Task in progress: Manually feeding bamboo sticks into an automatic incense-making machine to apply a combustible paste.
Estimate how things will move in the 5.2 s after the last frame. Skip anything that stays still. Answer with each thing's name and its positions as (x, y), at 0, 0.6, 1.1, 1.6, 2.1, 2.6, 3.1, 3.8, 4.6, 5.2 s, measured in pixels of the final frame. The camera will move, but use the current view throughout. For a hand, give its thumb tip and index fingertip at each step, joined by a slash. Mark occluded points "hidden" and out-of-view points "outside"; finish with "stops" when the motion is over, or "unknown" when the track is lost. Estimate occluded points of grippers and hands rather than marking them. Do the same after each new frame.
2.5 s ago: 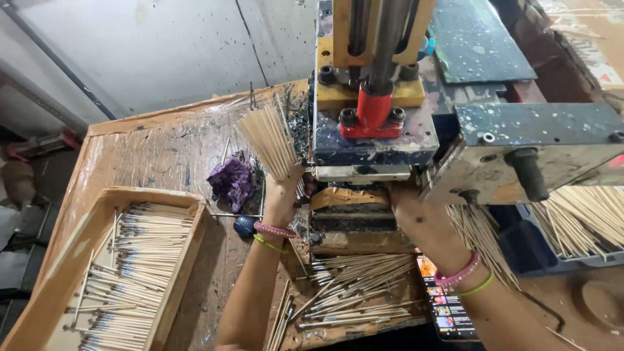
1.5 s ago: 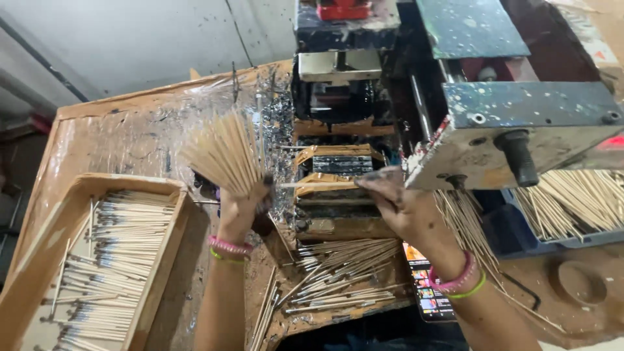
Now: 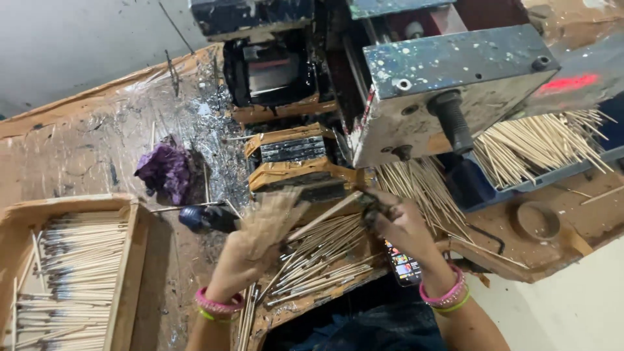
fanned bundle of bamboo sticks: (270, 220) (185, 134) (181, 134) (182, 222) (181, 165) (172, 132) (178, 180) (229, 194) (188, 123) (184, 278)
single bamboo stick: (324, 216) (275, 137) hidden hidden hidden hidden hidden hidden hidden hidden
single bamboo stick: hidden hidden hidden hidden (285, 182) (280, 172) (275, 163) hidden hidden hidden
left hand: (267, 251)/(269, 217) (228, 150)/(228, 145) (220, 153)/(219, 149) (224, 232)/(224, 225) (220, 193)/(214, 178) (232, 156)/(229, 148) (235, 192)/(228, 179) (254, 223)/(256, 198) (229, 144)/(232, 144) (210, 277)/(206, 267)
right hand: (375, 216)/(368, 190) (337, 158)/(310, 136) (346, 167)/(329, 147) (413, 193)/(416, 177) (330, 183)/(312, 171) (342, 172)/(339, 162) (355, 188)/(338, 157) (343, 195)/(337, 187) (345, 151)/(331, 135) (403, 193)/(406, 180)

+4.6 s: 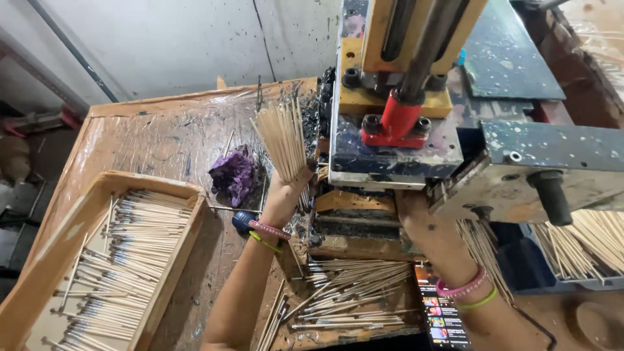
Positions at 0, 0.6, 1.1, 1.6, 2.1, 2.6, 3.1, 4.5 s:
fanned bundle of bamboo sticks: (283, 141) (228, 276) (258, 169) (280, 144) (262, 176) (340, 240) (285, 134) (291, 196)
single bamboo stick: hidden hidden (343, 197) (355, 175) (360, 185) hidden hidden hidden
single bamboo stick: hidden hidden hidden hidden hidden (383, 257) (356, 169) hidden
left hand: (310, 167)/(312, 167) (250, 283)/(249, 272) (292, 196)/(292, 190) (309, 166)/(308, 168) (298, 194)/(296, 192) (334, 264)/(343, 255) (312, 159)/(309, 156) (310, 227)/(310, 208)
right hand: (416, 200)/(406, 181) (462, 255)/(467, 243) (401, 210)/(379, 196) (409, 209)/(394, 177) (429, 215)/(424, 201) (417, 255)/(413, 238) (408, 194)/(389, 169) (410, 236)/(405, 224)

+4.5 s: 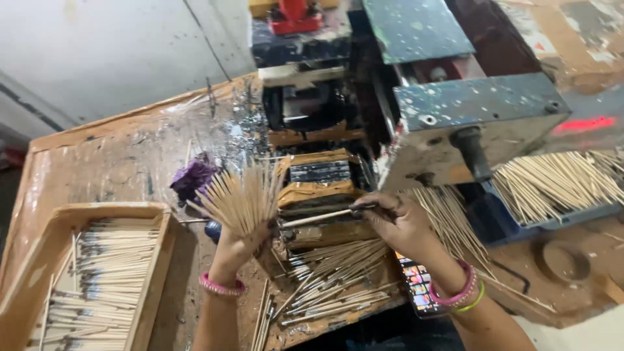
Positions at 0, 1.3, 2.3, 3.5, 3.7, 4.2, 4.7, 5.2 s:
fanned bundle of bamboo sticks: (242, 198) (199, 206) (220, 142) (292, 247) (215, 188) (220, 139) (203, 167) (308, 232)
single bamboo stick: hidden hidden hidden (324, 247) (295, 208) (298, 160) (296, 164) hidden
left hand: (268, 226)/(265, 206) (236, 221)/(236, 219) (252, 163)/(253, 164) (284, 268)/(292, 260) (245, 211)/(247, 205) (254, 159)/(255, 157) (243, 183)/(245, 178) (297, 254)/(300, 248)
right hand: (362, 215)/(356, 204) (417, 204)/(418, 194) (350, 182)/(328, 157) (349, 237)/(344, 230) (337, 206)/(327, 197) (351, 181)/(329, 153) (365, 179)/(354, 163) (379, 229)/(375, 212)

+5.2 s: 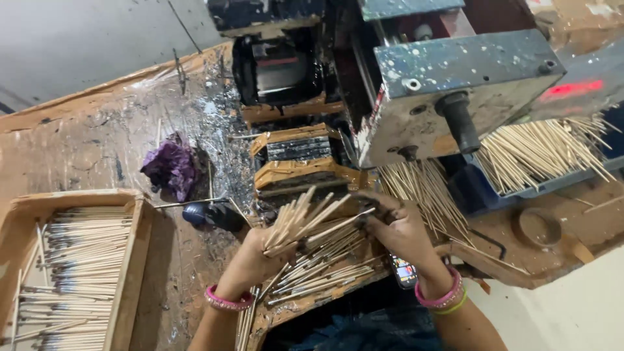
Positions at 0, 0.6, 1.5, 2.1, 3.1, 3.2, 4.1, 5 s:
fanned bundle of bamboo sticks: (295, 222) (191, 118) (181, 206) (177, 136) (179, 183) (179, 187) (199, 118) (187, 171)
single bamboo stick: (337, 226) (279, 140) (235, 181) hidden hidden hidden hidden hidden
left hand: (285, 245)/(288, 239) (230, 142)/(233, 143) (227, 222)/(230, 221) (219, 162)/(222, 163) unknown
right hand: (370, 216)/(365, 198) (342, 159)/(314, 133) (418, 190)/(421, 176) (331, 168)/(310, 154) (361, 188)/(356, 169) (410, 185)/(411, 165) (349, 160)/(320, 127) (410, 167)/(409, 156)

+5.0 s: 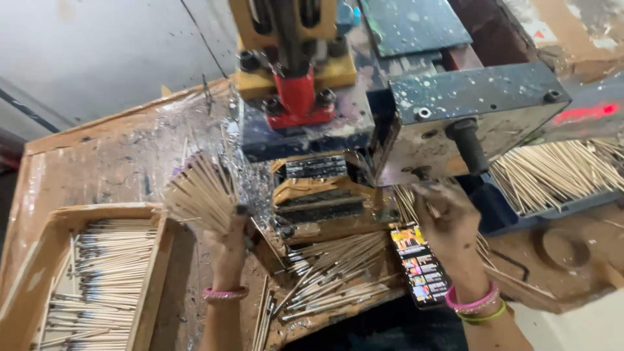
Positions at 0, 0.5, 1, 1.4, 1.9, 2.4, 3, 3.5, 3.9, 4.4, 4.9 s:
fanned bundle of bamboo sticks: (203, 195) (219, 193) (212, 140) (213, 143) (190, 307) (220, 219) (207, 145) (194, 191) (296, 236) (206, 142) (204, 141)
single bamboo stick: hidden (301, 210) (279, 157) hidden hidden hidden hidden hidden hidden hidden hidden
single bamboo stick: hidden hidden hidden hidden hidden (299, 221) (296, 198) (294, 178) hidden hidden hidden
single bamboo stick: hidden hidden hidden hidden hidden hidden hidden hidden (333, 236) (287, 154) hidden
left hand: (242, 212)/(248, 214) (247, 215)/(251, 214) (243, 164)/(249, 167) (242, 168)/(245, 168) (208, 304)/(201, 295) (246, 234)/(250, 228) (247, 163)/(250, 167) (233, 200)/(236, 204) (286, 252)/(291, 246) (244, 161)/(246, 169) (243, 163)/(244, 172)
right hand: (418, 195)/(417, 184) (350, 211)/(341, 201) (333, 184)/(311, 158) (327, 178)/(324, 166) (422, 203)/(421, 192) (338, 214)/(332, 207) (351, 183)/(337, 159) (363, 189)/(355, 176) (376, 232)/(372, 211) (341, 171)/(319, 159) (341, 192)/(327, 165)

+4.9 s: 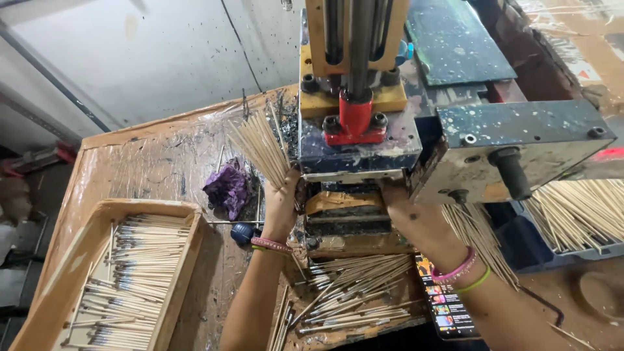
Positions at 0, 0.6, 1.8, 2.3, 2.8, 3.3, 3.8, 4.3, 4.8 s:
fanned bundle of bamboo sticks: (261, 148) (257, 239) (262, 145) (247, 202) (270, 193) (265, 142) (262, 147) (307, 229) (259, 143)
single bamboo stick: hidden hidden hidden hidden (342, 217) (337, 167) (345, 196) (353, 225) hidden
left hand: (294, 172)/(294, 180) (278, 247)/(283, 246) (286, 170)/(287, 172) (274, 225)/(275, 220) (291, 215)/(294, 217) (294, 166)/(296, 169) (287, 169)/(290, 171) (313, 239)/(316, 242) (283, 164)/(287, 175)
right hand: (392, 207)/(381, 180) (475, 237)/(480, 221) (392, 197)/(380, 176) (451, 213)/(448, 207) (388, 220)/(381, 207) (394, 195)/(376, 170) (396, 192)/(385, 173) (440, 242)/(439, 224) (377, 175)/(373, 156)

